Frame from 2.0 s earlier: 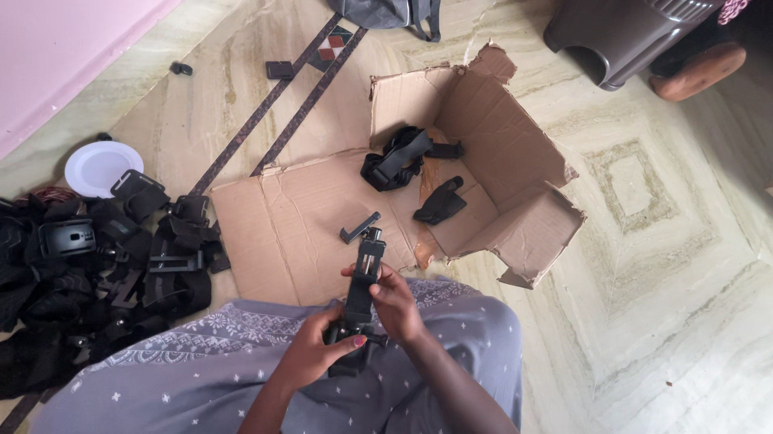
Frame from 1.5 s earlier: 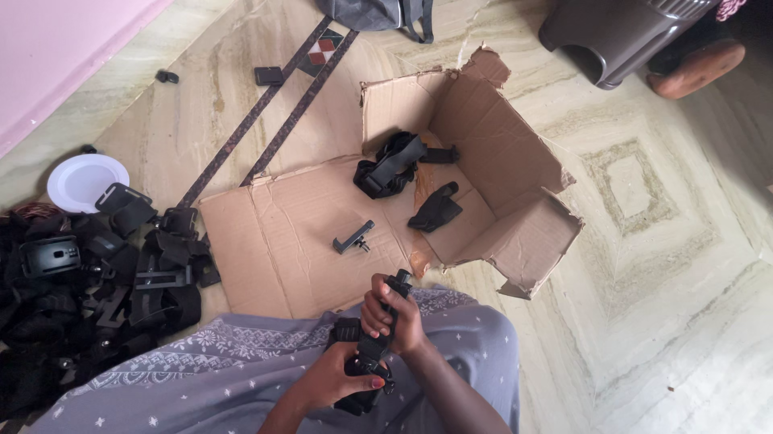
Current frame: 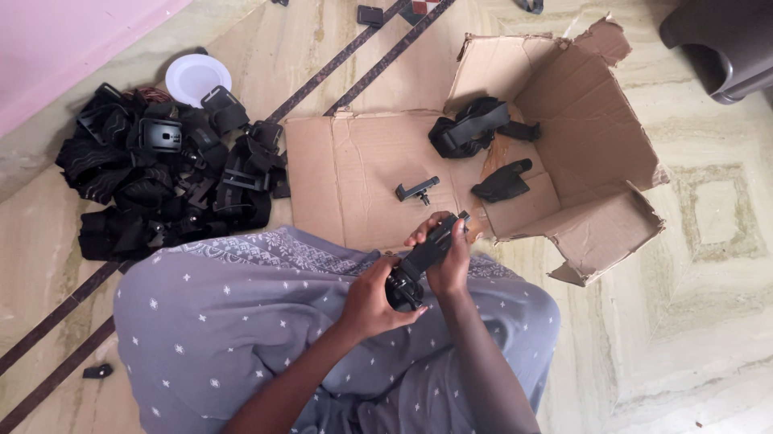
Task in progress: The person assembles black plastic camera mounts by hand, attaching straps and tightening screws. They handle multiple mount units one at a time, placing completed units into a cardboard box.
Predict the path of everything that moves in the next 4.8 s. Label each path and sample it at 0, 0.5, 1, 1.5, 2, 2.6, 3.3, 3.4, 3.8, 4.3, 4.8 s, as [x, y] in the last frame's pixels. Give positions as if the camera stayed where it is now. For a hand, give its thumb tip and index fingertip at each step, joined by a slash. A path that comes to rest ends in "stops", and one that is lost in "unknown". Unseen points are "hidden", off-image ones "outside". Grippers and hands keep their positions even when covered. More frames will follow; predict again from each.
black phone clamp mount with strap: [419, 265] [408, 266] [374, 241] [366, 249] [338, 257] [338, 257] [340, 257] [341, 260] [352, 264] [348, 263] [342, 261]
left hand: [423, 307]/[402, 261] [416, 324]/[397, 267] [392, 273]/[360, 250] [345, 243]/[349, 221] [339, 238]/[342, 218] [340, 239]/[340, 224] [343, 238]/[341, 228] [344, 239]/[341, 228] [354, 238]/[349, 229] [347, 233]/[346, 228] [338, 236]/[337, 229]
right hand: [469, 219]/[433, 221] [469, 225]/[441, 216] [383, 251]/[392, 210] [381, 263]/[380, 255] [357, 279]/[365, 258] [367, 270]/[374, 258] [373, 281]/[372, 263] [371, 273]/[371, 263] [372, 277]/[373, 262] [373, 274]/[371, 261] [374, 270]/[373, 253]

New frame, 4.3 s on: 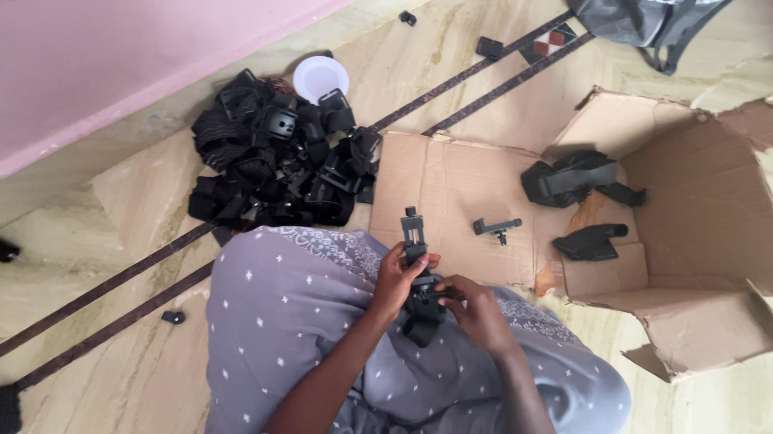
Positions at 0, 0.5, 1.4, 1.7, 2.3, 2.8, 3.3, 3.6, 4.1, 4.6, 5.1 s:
black phone clamp mount with strap: [419, 281] [414, 277] [422, 298] [419, 269] [431, 244] [463, 266] [446, 262] [445, 268] [440, 270] [451, 269] [446, 261]
left hand: [424, 252]/[423, 247] [414, 253]/[414, 246] [428, 263]/[428, 258] [438, 252]/[436, 243] [464, 253]/[460, 237] [478, 270]/[483, 251] [453, 242]/[448, 238] [456, 247]/[448, 245] [457, 246]/[445, 237] [467, 251]/[457, 241] [455, 245]/[451, 237]
right hand: [441, 299]/[442, 285] [445, 296]/[447, 278] [447, 299]/[455, 305] [450, 306]/[453, 291] unknown

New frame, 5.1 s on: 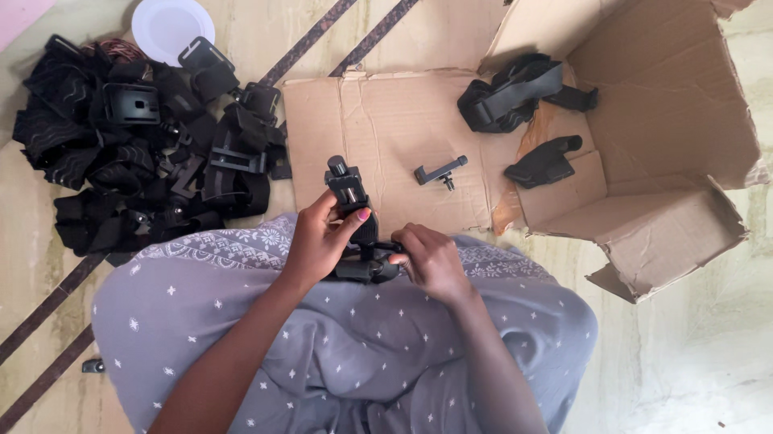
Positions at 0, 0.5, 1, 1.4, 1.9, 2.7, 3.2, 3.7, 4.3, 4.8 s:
black phone clamp mount with strap: [361, 231] [376, 244] [386, 255] [375, 255] [370, 245] [321, 223] [335, 242] [343, 266] [363, 262] [370, 266]
left hand: [367, 212]/[362, 202] [380, 224]/[375, 206] [387, 245]/[391, 223] [379, 240]/[375, 223] [376, 231]/[379, 212] [267, 165]/[290, 155] [231, 173]/[260, 188] [305, 201]/[318, 229] [352, 187]/[345, 215] [406, 218]/[392, 234]
right hand: [386, 255]/[398, 239] [388, 236]/[394, 239] [389, 234]/[385, 229] [390, 247]/[379, 234] [381, 273]/[390, 238] [378, 272]/[370, 261] [394, 269]/[403, 251] [370, 272]/[369, 253] [389, 272]/[380, 270] [392, 258]/[372, 270]

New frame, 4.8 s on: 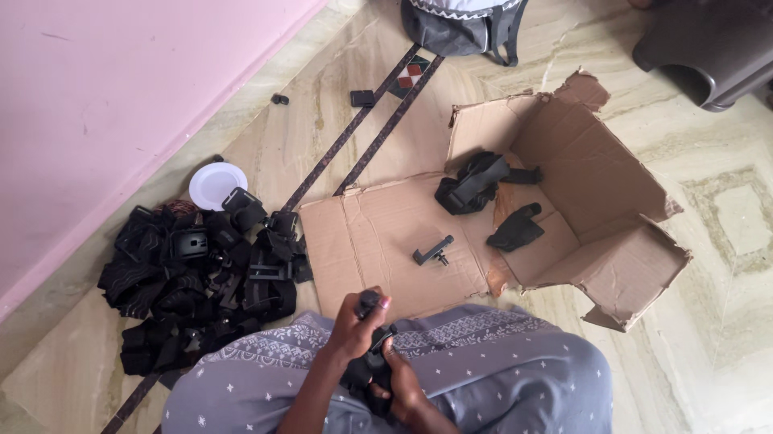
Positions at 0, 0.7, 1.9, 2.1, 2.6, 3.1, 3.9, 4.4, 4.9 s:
black phone clamp mount with strap: [370, 350] [358, 329] [367, 352] [373, 347] [365, 348] [410, 422] [403, 401] [318, 323] [294, 295]
left hand: [387, 299]/[379, 315] [362, 283]/[367, 296] [387, 324]/[381, 332] [366, 316]/[387, 302] [392, 348]/[396, 341] [444, 431]/outside [446, 408]/[439, 411] [332, 303]/[347, 301] [290, 262]/[306, 266]
right hand: [390, 342]/[375, 357] [364, 349]/[359, 354] [364, 392]/[375, 408] [376, 376]/[369, 392] [414, 333]/[408, 343] [437, 317]/[427, 336] [429, 306]/[430, 324] [371, 353]/[360, 334] [364, 378]/[373, 363]

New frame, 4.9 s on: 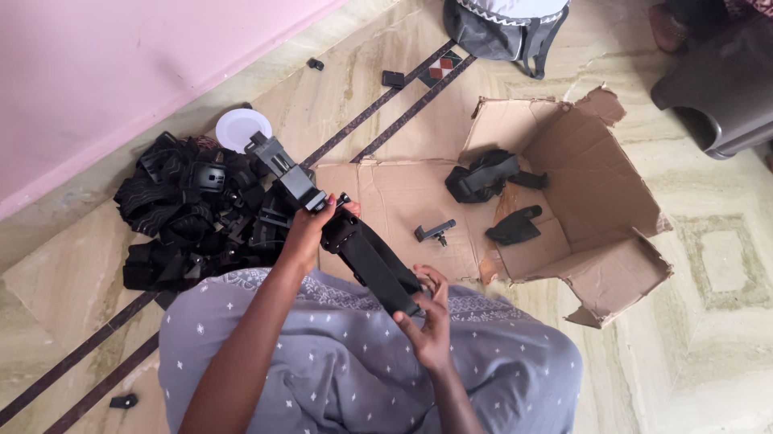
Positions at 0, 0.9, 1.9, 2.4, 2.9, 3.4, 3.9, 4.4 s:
black phone clamp mount with strap: [338, 229] [243, 187] [713, 308] [580, 242] [621, 229] [545, 245] stops
black strap mount bundle: [484, 176] [484, 176] [484, 176] [484, 176] [484, 176] [498, 179] [507, 158] [381, 338]
left hand: [339, 200]/[350, 209] [258, 169]/[280, 172] [408, 263]/[394, 254] [393, 258]/[379, 246] [391, 260]/[376, 246] [394, 268]/[379, 252] [396, 269]/[380, 252] [329, 276]/[373, 269]
right hand: [389, 313]/[397, 303] [517, 320]/[500, 337] [676, 338]/[705, 325] [619, 208]/[624, 199] [657, 226]/[649, 204] [514, 191]/[545, 184] [529, 140]/[531, 142] [440, 379]/[413, 355]

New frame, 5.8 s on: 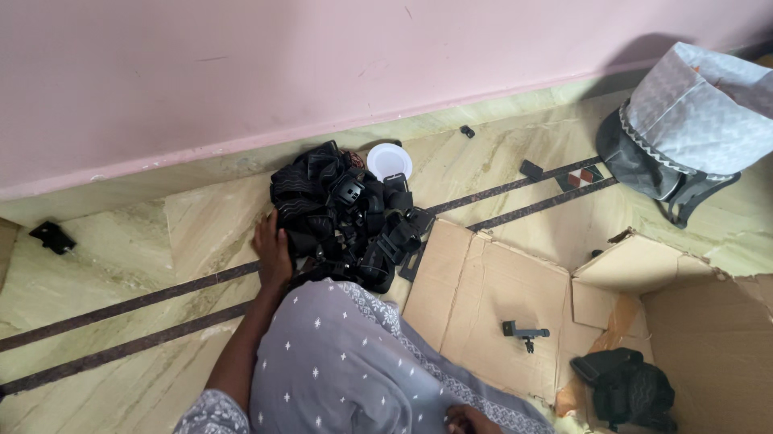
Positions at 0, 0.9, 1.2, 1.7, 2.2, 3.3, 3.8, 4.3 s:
pile of black straps and mounts: [342, 217] [407, 213] stops
small black plastic clip: [52, 237] [52, 237] [103, 224] [218, 233] [350, 242] hidden hidden hidden
left hand: [287, 229]/[275, 209] [124, 242]/[99, 231] [163, 230]/[136, 227] [323, 288]/[311, 261] [361, 240]/[363, 227] [382, 325]/[362, 310] [366, 318]/[348, 310] [372, 305]/[352, 306]
right hand: [440, 416]/[441, 403] [442, 387]/[447, 384] [451, 398]/[457, 397] [448, 403]/[454, 402] [469, 406]/[480, 397] [450, 417]/[487, 417] [497, 365]/[505, 369] [446, 372]/[440, 361]

